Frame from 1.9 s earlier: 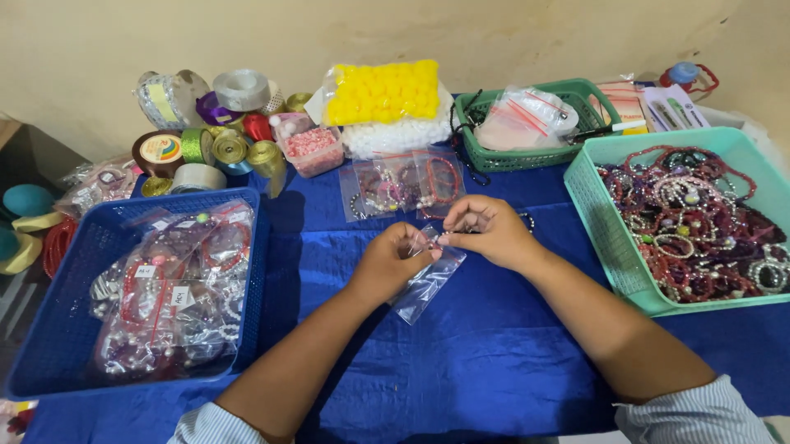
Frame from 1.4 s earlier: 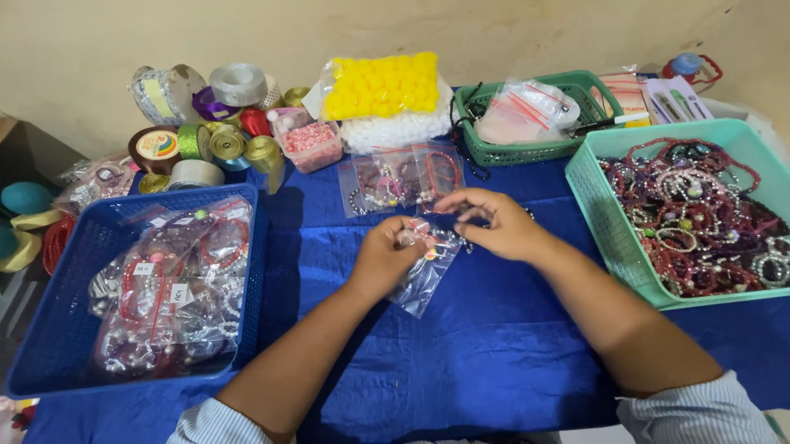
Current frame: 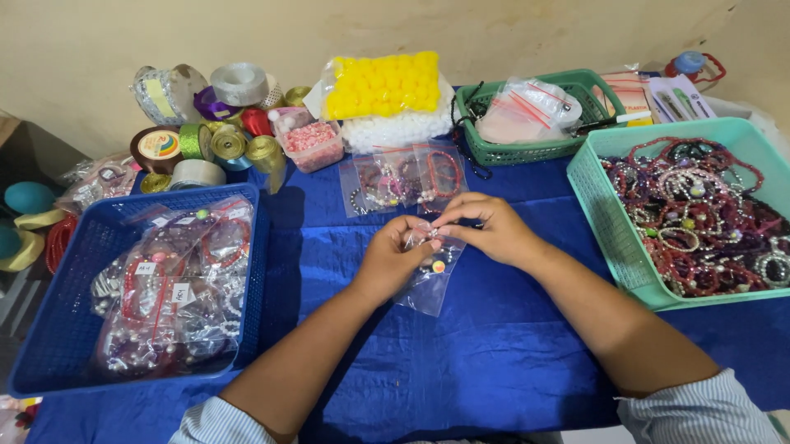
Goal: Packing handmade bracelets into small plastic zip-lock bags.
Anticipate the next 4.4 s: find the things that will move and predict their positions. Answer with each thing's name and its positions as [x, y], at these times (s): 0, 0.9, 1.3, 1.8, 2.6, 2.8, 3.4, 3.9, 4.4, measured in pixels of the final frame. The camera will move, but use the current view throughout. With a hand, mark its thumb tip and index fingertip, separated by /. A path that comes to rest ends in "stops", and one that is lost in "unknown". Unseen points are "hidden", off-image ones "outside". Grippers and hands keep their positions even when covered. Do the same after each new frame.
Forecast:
left hand: [436, 243]/[433, 230] [428, 241]/[425, 235] [432, 242]/[428, 232] [437, 231]/[432, 221] [430, 231]/[428, 219] [431, 233]/[428, 221] [429, 229]/[428, 225] [424, 224]/[424, 222] [422, 224]/[420, 220]
right hand: [445, 233]/[438, 227] [464, 214]/[456, 205] [453, 224]/[441, 217] [452, 220]/[445, 212] [448, 222]/[441, 214] [451, 223]/[436, 216] [446, 223]/[443, 215] [454, 232]/[435, 221] [459, 220]/[451, 199]

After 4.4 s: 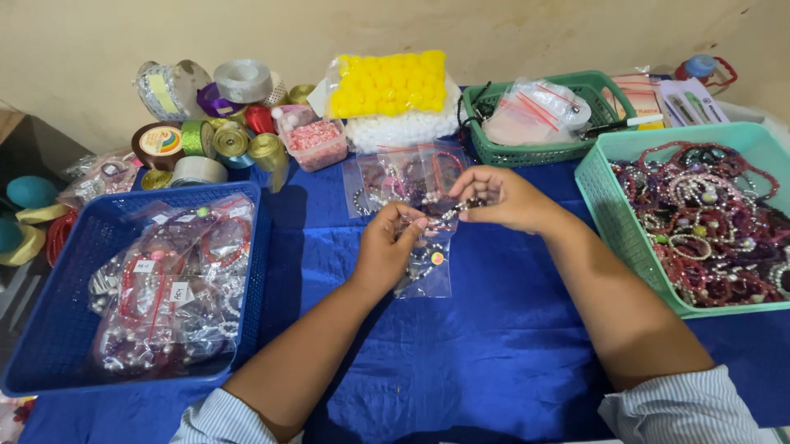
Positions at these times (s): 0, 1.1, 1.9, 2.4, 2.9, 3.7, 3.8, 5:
black and silver beaded bracelet: [449, 210] [441, 226] [435, 222] [437, 233] [433, 235] stops
right hand: [463, 219]/[455, 198] [453, 219]/[445, 213] [447, 206]/[437, 194] [444, 212]/[439, 203] [450, 217]/[444, 213] [441, 220]/[429, 191] [441, 225]/[427, 194] [443, 222]/[439, 210]

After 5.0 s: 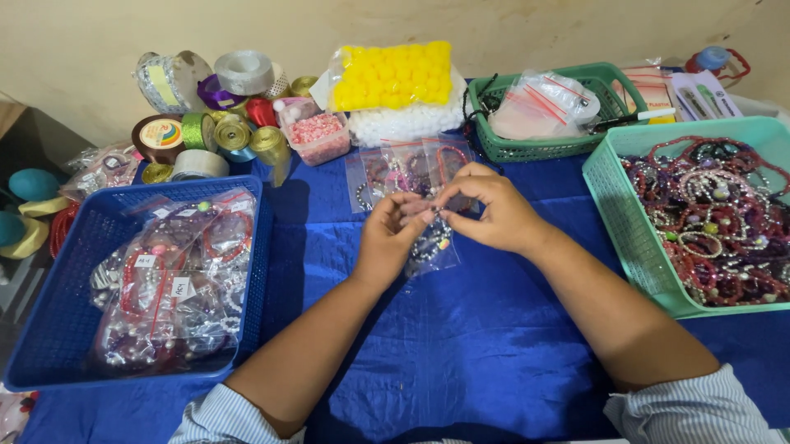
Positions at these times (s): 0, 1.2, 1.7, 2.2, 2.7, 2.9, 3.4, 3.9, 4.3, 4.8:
clear zip-lock bag: [432, 242] [437, 239] [416, 219] [432, 211] [424, 232] [428, 243] [423, 245] [422, 246] [431, 238] [437, 237]
beaded bracelet with orange charm: [430, 248] [434, 255] [421, 234] [437, 228] [425, 252] [429, 264] [423, 265] [422, 266] [431, 257] [437, 257]
black and silver beaded bracelet: [433, 228] [444, 229] [414, 211] [427, 201] [426, 227] [430, 238] [425, 240] [424, 240] [429, 230] [436, 231]
left hand: [426, 216]/[420, 200] [430, 218]/[438, 214] [396, 195]/[404, 186] [423, 222]/[420, 200] [416, 210]/[416, 208] [424, 218]/[420, 215] [423, 214]/[425, 209] [423, 212]/[425, 210] [418, 208]/[418, 206] [418, 208]/[420, 204]
right hand: [446, 217]/[441, 204] [446, 199]/[444, 176] [436, 220]/[434, 210] [444, 199]/[439, 196] [439, 205]/[430, 199] [442, 203]/[435, 202] [441, 207]/[435, 205] [438, 210]/[432, 207] [448, 202]/[446, 201] [441, 208]/[437, 201]

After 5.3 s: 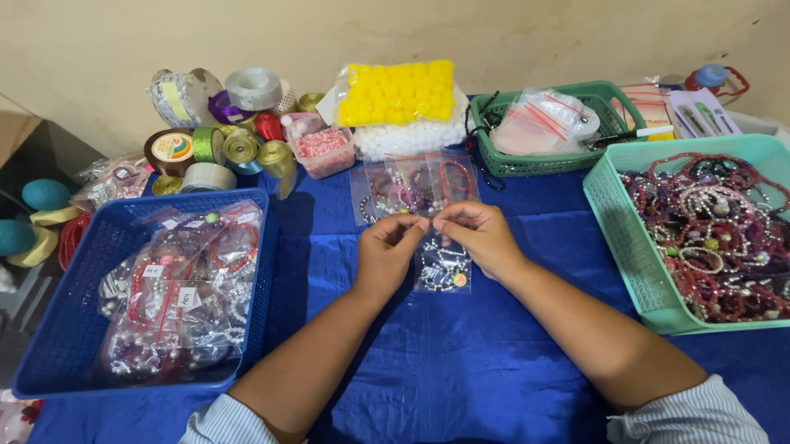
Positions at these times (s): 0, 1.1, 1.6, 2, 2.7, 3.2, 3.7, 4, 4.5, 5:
clear zip-lock bag: [442, 257] [440, 255] [435, 259] [435, 260] [427, 256] [425, 245] [429, 240] [438, 224] [416, 198] [386, 191]
beaded bracelet with orange charm: [443, 276] [442, 275] [437, 279] [436, 280] [427, 276] [426, 265] [430, 260] [441, 246] [422, 219] [387, 205]
black and silver beaded bracelet: [442, 252] [440, 249] [438, 254] [438, 254] [428, 250] [427, 236] [429, 232] [439, 217] [415, 189] [384, 181]
left hand: [423, 227]/[426, 224] [420, 225]/[421, 222] [426, 227]/[428, 224] [425, 227]/[428, 227] [424, 225]/[425, 220] [409, 215]/[414, 213] [403, 211]/[414, 208] [434, 236]/[428, 215] [408, 211]/[398, 188] [385, 213]/[361, 179]
right hand: [440, 226]/[437, 222] [441, 225]/[438, 218] [438, 225]/[433, 220] [436, 225]/[432, 223] [440, 221]/[437, 216] [446, 212]/[441, 209] [452, 208]/[449, 209] [466, 194]/[457, 190] [438, 215]/[440, 206] [397, 201]/[399, 187]

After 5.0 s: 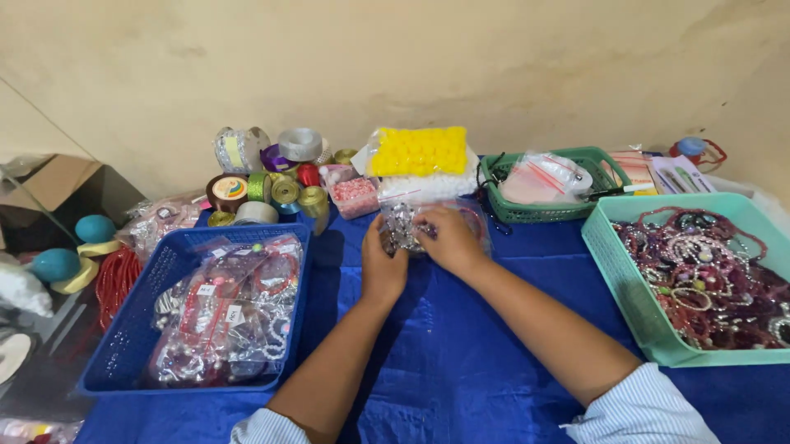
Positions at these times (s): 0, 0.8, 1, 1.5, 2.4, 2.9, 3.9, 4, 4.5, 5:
clear zip-lock bag: [402, 228] [384, 242] stops
beaded bracelet with orange charm: [402, 241] [382, 256] stops
black and silver beaded bracelet: [400, 220] [382, 237] stops
clear zip-lock bag: hidden hidden hidden [551, 181] [549, 185] [553, 183] [534, 192] [521, 207] [457, 283] [434, 304]
left hand: [403, 245]/[383, 214] [451, 257]/[448, 221] [476, 235]/[477, 205] [539, 177]/[540, 169] [533, 169]/[541, 163] [549, 184]/[542, 173] [529, 187]/[533, 175] [517, 194]/[520, 178] [448, 265]/[450, 268] [432, 276]/[426, 272]
right hand: [415, 234]/[417, 222] [466, 229]/[469, 221] [502, 210]/[508, 204] [562, 186]/[568, 180] [569, 184]/[564, 177] [569, 181]/[571, 176] [544, 192]/[547, 179] [532, 199]/[534, 182] [470, 270]/[466, 253] [450, 286]/[449, 281]

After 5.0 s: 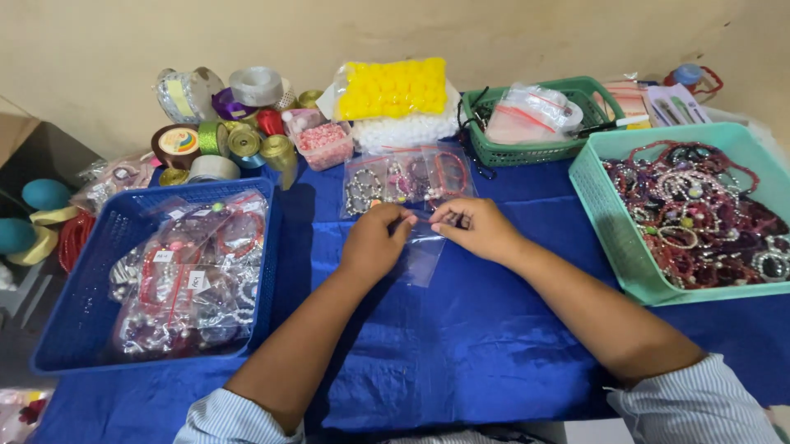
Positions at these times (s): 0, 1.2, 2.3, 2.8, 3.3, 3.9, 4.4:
clear zip-lock bag: [418, 249] [419, 242] [423, 244] [423, 237] [426, 230] [422, 244] [423, 213]
left hand: [415, 219]/[408, 215] [422, 231]/[417, 230] [420, 237]/[414, 233] [413, 240]/[404, 241] [420, 237]/[409, 200] [417, 233]/[415, 218] [405, 222]/[385, 183]
right hand: [435, 229]/[435, 224] [429, 236]/[435, 234] [428, 233]/[426, 227] [442, 227]/[440, 222] [451, 223]/[437, 222] [446, 229]/[433, 220] [457, 211]/[447, 186]

